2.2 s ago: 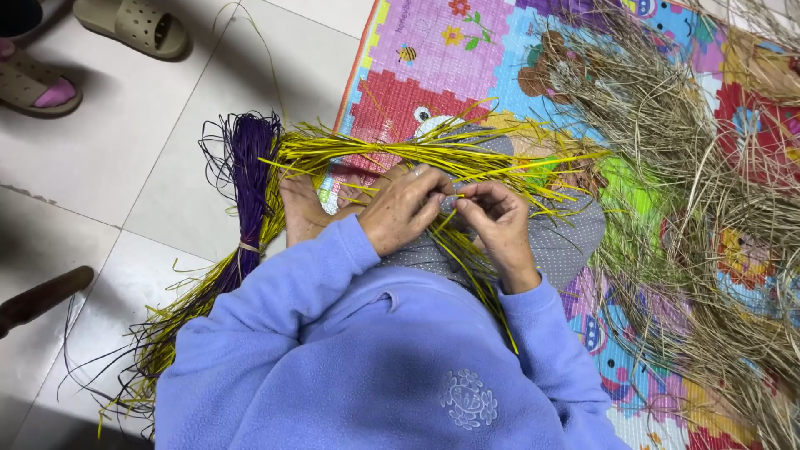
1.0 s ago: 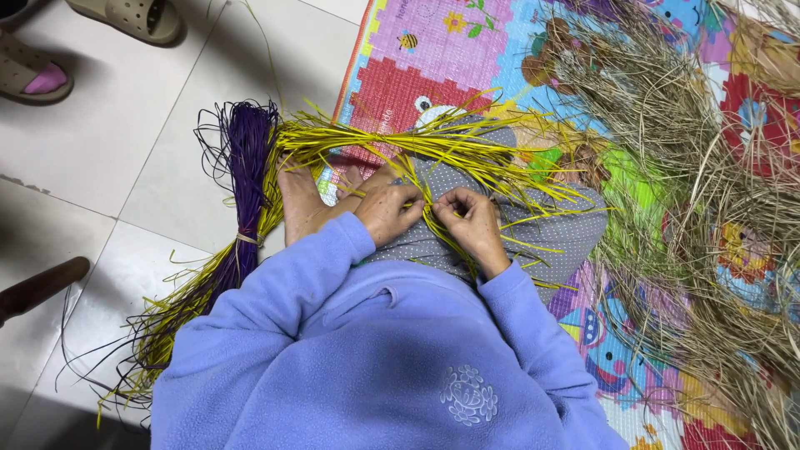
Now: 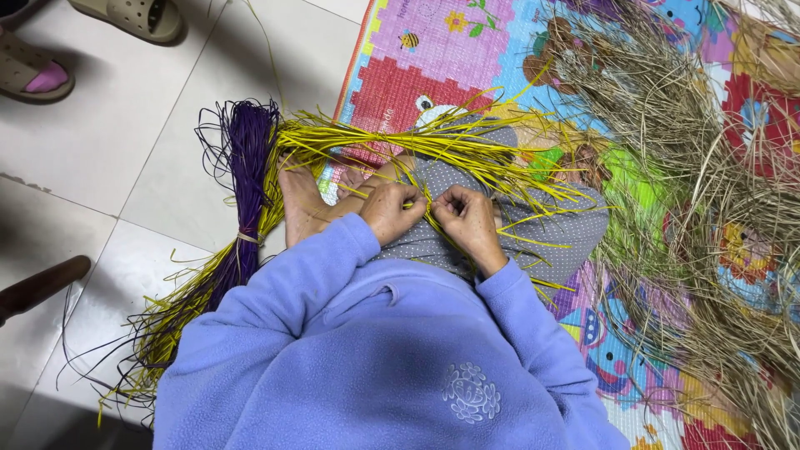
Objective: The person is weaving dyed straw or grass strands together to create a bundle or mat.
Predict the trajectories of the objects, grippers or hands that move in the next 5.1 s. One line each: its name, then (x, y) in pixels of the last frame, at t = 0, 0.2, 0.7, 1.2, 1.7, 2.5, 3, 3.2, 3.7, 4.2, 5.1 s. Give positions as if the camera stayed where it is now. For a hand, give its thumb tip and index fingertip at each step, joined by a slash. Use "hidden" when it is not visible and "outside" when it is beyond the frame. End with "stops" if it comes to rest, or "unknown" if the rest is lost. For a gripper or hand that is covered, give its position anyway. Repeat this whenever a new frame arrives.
left hand: (421, 203)/(419, 208) (423, 207)/(421, 209) (424, 203)/(420, 203) (421, 201)/(416, 203) (419, 196)/(418, 201) (423, 200)/(422, 201) (427, 203)/(423, 207) (427, 204)/(426, 205) (430, 197)/(427, 196) stops
right hand: (436, 210)/(438, 209) (436, 209)/(437, 209) (541, 173)/(540, 166) (433, 198)/(432, 191) (431, 211)/(424, 209) (434, 210)/(436, 217) (439, 201)/(441, 194) (440, 221)/(443, 220) (673, 207)/(593, 206) (436, 215)/(445, 201) (441, 207)/(442, 197)

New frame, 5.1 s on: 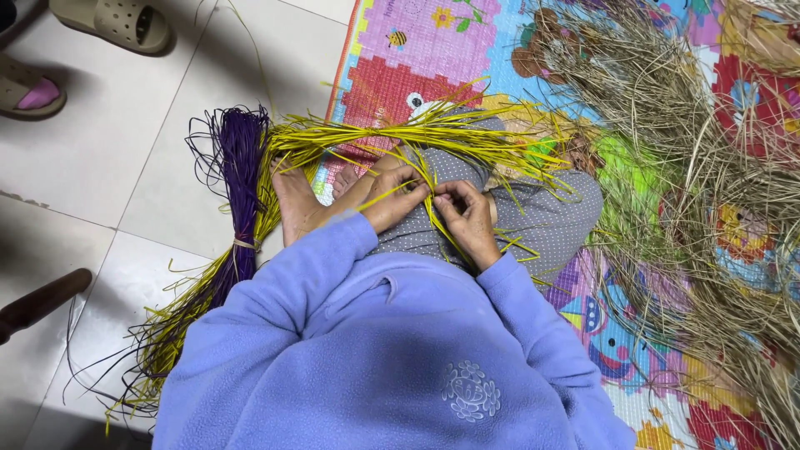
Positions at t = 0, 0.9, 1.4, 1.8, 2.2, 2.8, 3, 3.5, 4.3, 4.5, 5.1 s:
partly woven yellow straw piece: (430, 193) (415, 194) (415, 200) (426, 193) stops
left hand: (425, 192)/(423, 189) (392, 162)/(388, 153) (407, 197)/(405, 194) (418, 198)/(418, 196) (420, 201)/(421, 199) (421, 204)/(420, 207) (420, 203)/(422, 200) (417, 203)/(421, 199) (421, 203)/(424, 197) stops
right hand: (433, 202)/(433, 192) (428, 205)/(419, 194) (416, 214)/(429, 203) (436, 201)/(433, 200) (437, 204)/(430, 198) (422, 196)/(418, 190) (426, 194)/(427, 192) (425, 216)/(427, 218) (436, 207)/(434, 205) (435, 211)/(432, 211) (436, 183)/(433, 175)

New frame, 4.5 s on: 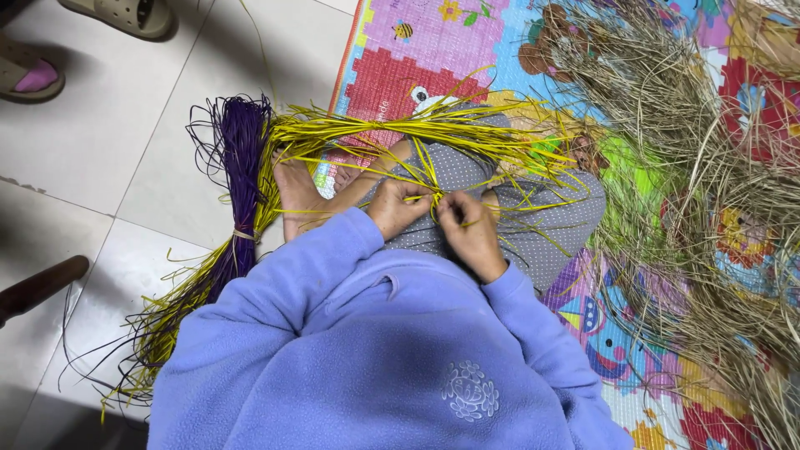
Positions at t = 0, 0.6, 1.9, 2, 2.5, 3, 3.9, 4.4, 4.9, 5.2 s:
left hand: (427, 199)/(432, 193) (430, 199)/(432, 196) (428, 201)/(426, 199) (427, 202)/(425, 198) (430, 203)/(436, 197) (429, 202)/(428, 197) (422, 204)/(421, 206) (420, 204)/(433, 197) (295, 172)/(299, 163) (394, 221)/(396, 187)
right hand: (442, 210)/(440, 210) (446, 182)/(442, 175) (437, 217)/(438, 216) (449, 205)/(446, 200) (439, 202)/(435, 190) (452, 186)/(456, 181) (400, 249)/(381, 245) (438, 218)/(442, 220) (436, 223)/(447, 225) (429, 219)/(442, 225)

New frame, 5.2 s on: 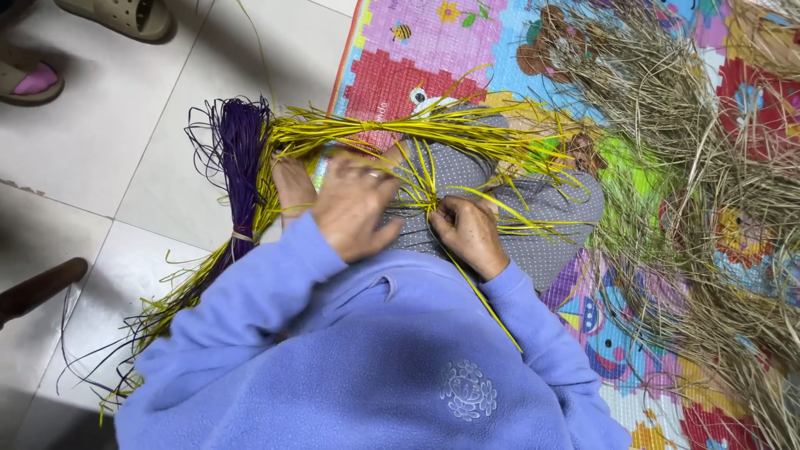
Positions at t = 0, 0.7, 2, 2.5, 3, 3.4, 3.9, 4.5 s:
left hand: (396, 220)/(398, 185) (427, 202)/(426, 202) (427, 205)/(429, 202) (428, 200)/(428, 198) (429, 199)/(426, 200) (423, 190)/(417, 203) (428, 192)/(421, 200) (395, 181)/(403, 174)
right hand: (431, 218)/(443, 224) (514, 192)/(495, 179) (445, 209)/(439, 211) (439, 206)/(446, 192) (420, 230)/(446, 179) (436, 221)/(445, 218) (447, 214)/(451, 214) (471, 209)/(469, 211)

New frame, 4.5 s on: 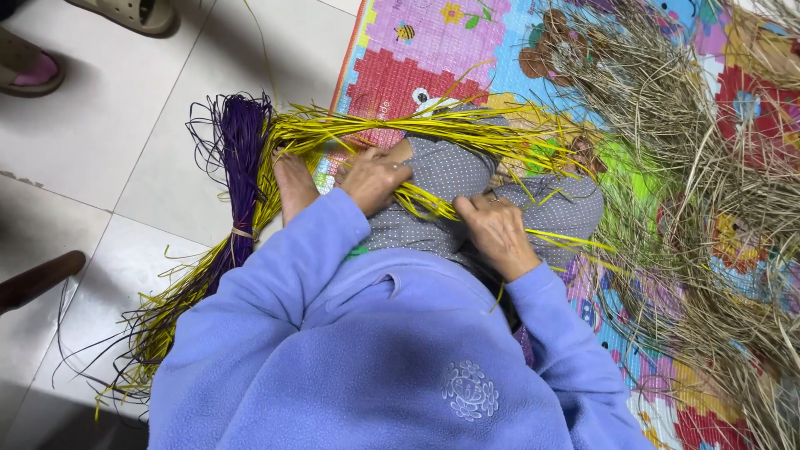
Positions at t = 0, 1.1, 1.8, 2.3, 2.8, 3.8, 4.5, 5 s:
partly woven yellow straw piece: (428, 201) (464, 222) stops
tied bundle of yellow straw: (380, 124) (392, 135) (405, 138) (405, 136) (405, 140) (413, 167) (396, 150) (387, 146)
single yellow straw strand: hidden hidden hidden hidden hidden hidden (679, 171) (712, 216)
left hand: (395, 183)/(403, 177) (395, 129)/(390, 113) (409, 139)/(399, 142) (406, 141)/(398, 141) (405, 147)/(395, 148) (415, 161)/(400, 181) (400, 144)/(391, 144) (480, 150)/(496, 127)
right hand: (470, 212)/(468, 214) (596, 191)/(592, 184) (583, 183)/(588, 175) (600, 189)/(624, 173) (577, 194)/(582, 184) (614, 179)/(605, 181) (782, 187)/(772, 204) outside

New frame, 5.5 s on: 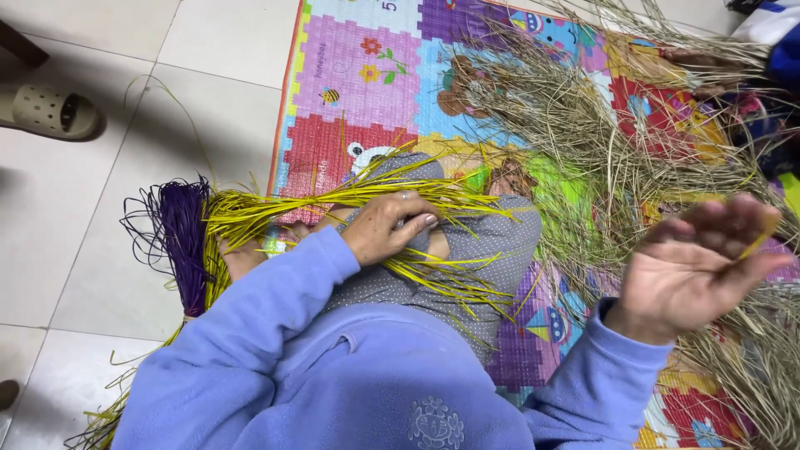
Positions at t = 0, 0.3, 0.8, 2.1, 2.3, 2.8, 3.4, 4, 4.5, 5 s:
partly woven yellow straw piece: (385, 259) (385, 259) (385, 259) (385, 259) (385, 259) (385, 259) (385, 259) (385, 259) (362, 258) (365, 259)
single yellow straw strand: (575, 220) (453, 215) (452, 211) (429, 231) (428, 249) (428, 255) (435, 245) (339, 195) hidden hidden
left hand: (428, 220)/(434, 217) (441, 231)/(448, 230) (430, 217)/(435, 234) (423, 229)/(427, 235) (424, 241)/(426, 246) (378, 205)/(388, 207) (369, 201)/(379, 200) (233, 175)/(188, 139) (350, 248)/(348, 245) (358, 257)/(361, 257)
right hand: (790, 269)/(777, 223) (458, 228)/(451, 220) (474, 197)/(467, 192) (433, 242)/(432, 233) (427, 258)/(425, 257) (479, 318)/(478, 315) (515, 304)/(517, 296) (431, 211)/(433, 213) (379, 271)/(375, 271) (370, 274)/(367, 272)

